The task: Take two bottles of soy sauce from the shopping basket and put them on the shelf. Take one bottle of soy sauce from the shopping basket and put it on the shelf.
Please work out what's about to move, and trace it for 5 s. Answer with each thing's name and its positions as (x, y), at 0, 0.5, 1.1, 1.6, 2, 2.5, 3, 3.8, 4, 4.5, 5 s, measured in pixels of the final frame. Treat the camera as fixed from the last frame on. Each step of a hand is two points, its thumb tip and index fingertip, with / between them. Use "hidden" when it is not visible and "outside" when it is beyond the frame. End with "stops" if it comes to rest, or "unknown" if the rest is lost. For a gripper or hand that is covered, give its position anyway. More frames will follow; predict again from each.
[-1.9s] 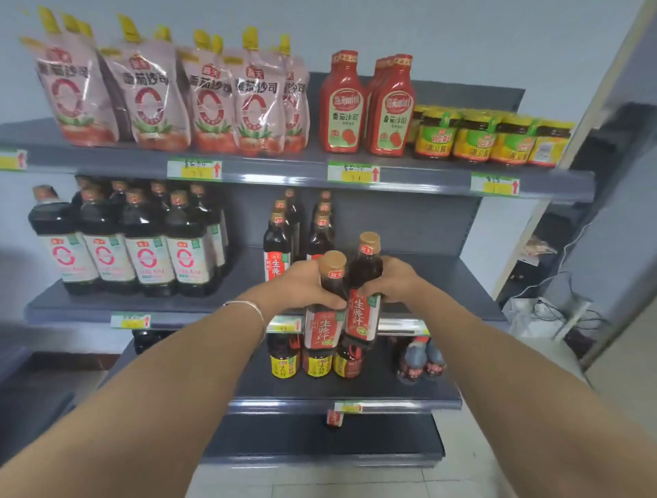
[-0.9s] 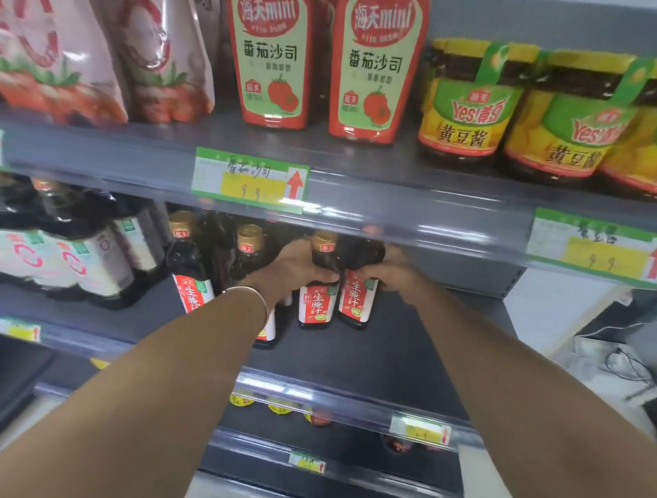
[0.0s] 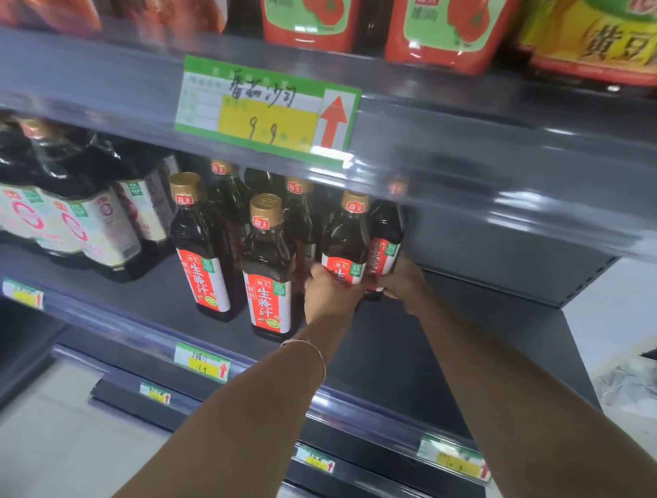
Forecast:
gold-capped soy sauce bottle with red label: (345, 254) (359, 257) (363, 254) (371, 243) stops
gold-capped soy sauce bottle with red label: (383, 246) (385, 229) (386, 222) (384, 204) stops
left hand: (367, 281)/(328, 271) (375, 285)/(344, 270) (381, 290)/(345, 271) (319, 348)/(311, 333) outside outside unknown
right hand: (356, 286)/(374, 266) (369, 264)/(369, 255) (369, 261)/(370, 253) (373, 317)/(387, 291) (119, 469)/(164, 391) outside outside outside outside outside outside

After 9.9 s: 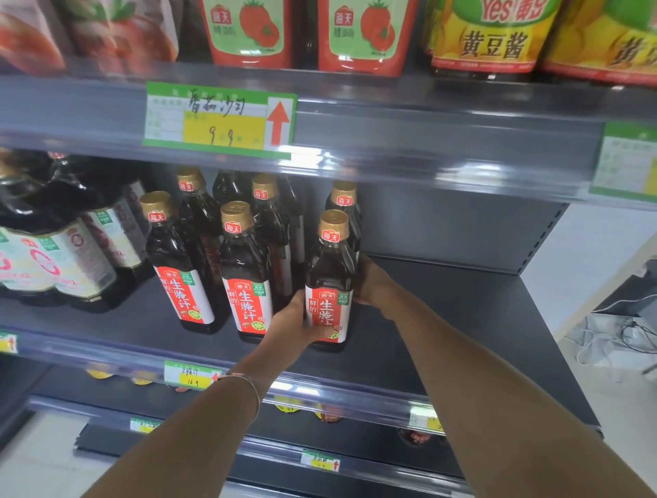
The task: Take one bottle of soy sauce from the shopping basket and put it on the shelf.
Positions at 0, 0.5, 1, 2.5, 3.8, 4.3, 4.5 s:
gold-capped soy sauce bottle with red label: (231, 192) (231, 192) (231, 192) (231, 192) (215, 184) (223, 176) (215, 178)
left hand: (334, 328)/(315, 296) (271, 332)/(265, 329) (183, 314)/(149, 272) (167, 276)/(160, 243) (201, 179)/(214, 170) (220, 153)/(226, 165) (220, 178)/(231, 160)
right hand: (331, 289)/(332, 264) (361, 347)/(371, 336) (238, 335)/(279, 296) (264, 308)/(303, 278) (205, 165)/(216, 172) (220, 175)/(224, 168) (214, 171)/(214, 169)

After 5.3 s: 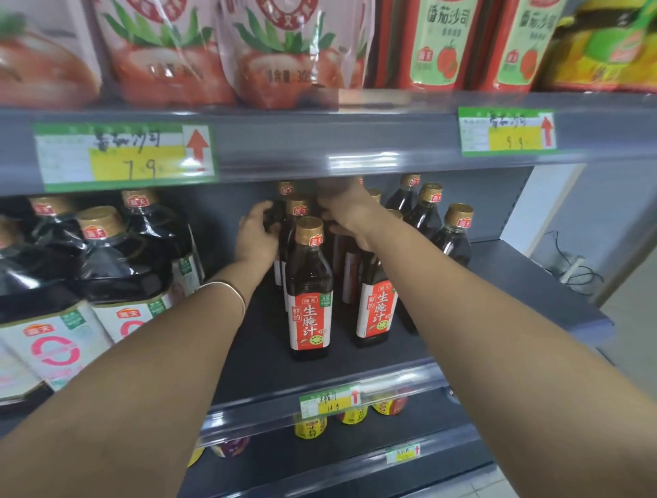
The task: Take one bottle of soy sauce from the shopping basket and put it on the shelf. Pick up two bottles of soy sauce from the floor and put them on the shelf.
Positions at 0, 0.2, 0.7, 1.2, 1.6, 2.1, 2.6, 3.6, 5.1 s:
left hand: (274, 224)/(273, 206) (274, 218)/(277, 220) (302, 245)/(291, 223) (322, 320)/(317, 308) outside/(398, 489) outside outside outside outside
right hand: (315, 190)/(310, 187) (320, 193)/(323, 195) (311, 221)/(305, 222) (365, 297)/(356, 277) (480, 477)/(463, 450) outside outside outside outside

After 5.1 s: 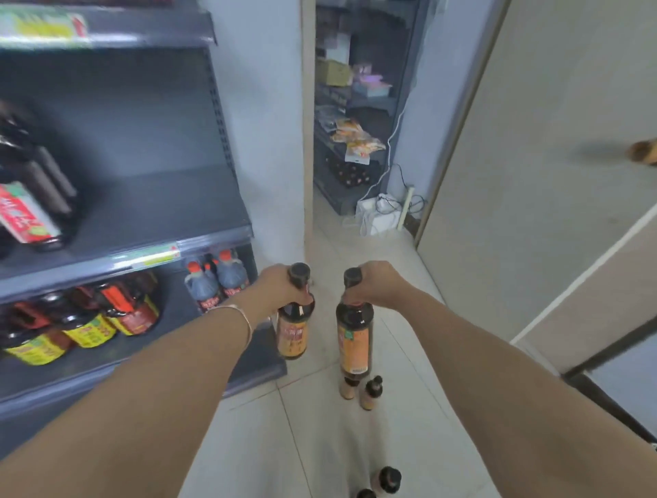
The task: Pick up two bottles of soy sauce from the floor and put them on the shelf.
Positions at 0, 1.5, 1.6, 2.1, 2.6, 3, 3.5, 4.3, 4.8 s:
black-capped soy sauce bottle with yellow label: (295, 314) (110, 156) (108, 157) (109, 154) (114, 156) (120, 152) (127, 148) stops
black-capped soy sauce bottle with yellow label: (354, 327) (160, 159) (159, 159) (169, 160) (171, 150) (173, 151) (174, 145) (179, 147) (178, 142)
left hand: (314, 299)/(303, 290) (117, 129)/(111, 131) (113, 127)/(107, 132) (130, 153)/(106, 132) (132, 150)/(109, 130) (144, 159)/(103, 134) (149, 161)/(119, 147) (149, 170)/(123, 155) (148, 169)/(113, 152)
right hand: (342, 300)/(354, 297) (146, 127)/(156, 132) (144, 137)/(151, 131) (153, 176)/(177, 162) (159, 164)/(174, 146) (156, 165)/(188, 150) (169, 164)/(182, 148) (172, 170)/(188, 156) (172, 170)/(190, 155)

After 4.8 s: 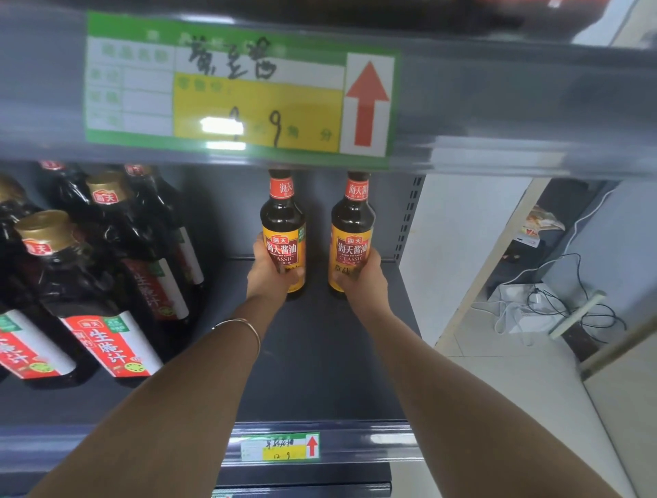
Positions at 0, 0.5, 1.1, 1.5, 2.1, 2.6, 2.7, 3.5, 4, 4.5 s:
left hand: (303, 271)/(265, 236) (267, 336)/(250, 300) outside outside outside outside outside outside unknown
right hand: (332, 275)/(359, 252) (348, 340)/(388, 299) outside outside outside outside outside outside unknown

